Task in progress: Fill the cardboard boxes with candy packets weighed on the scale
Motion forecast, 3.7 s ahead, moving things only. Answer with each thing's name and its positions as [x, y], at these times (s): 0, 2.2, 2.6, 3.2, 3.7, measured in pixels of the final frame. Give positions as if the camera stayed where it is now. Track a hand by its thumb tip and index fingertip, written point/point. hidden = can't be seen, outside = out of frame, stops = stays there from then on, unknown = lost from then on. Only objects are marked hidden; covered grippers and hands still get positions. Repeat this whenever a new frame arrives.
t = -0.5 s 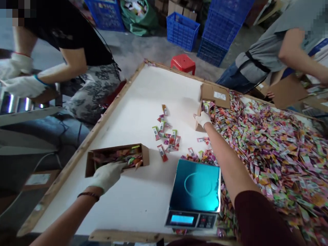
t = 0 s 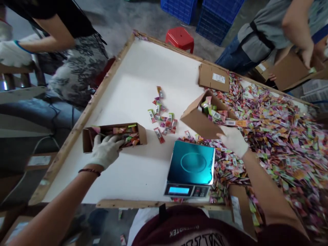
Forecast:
open cardboard box of candy packets: [207, 115] [200, 177] [200, 177] [200, 177] [197, 173]
right hand: [217, 134]/[215, 130] [220, 186]/[221, 181] [236, 196]/[233, 185] [219, 184]/[222, 183] [238, 174]/[235, 167]

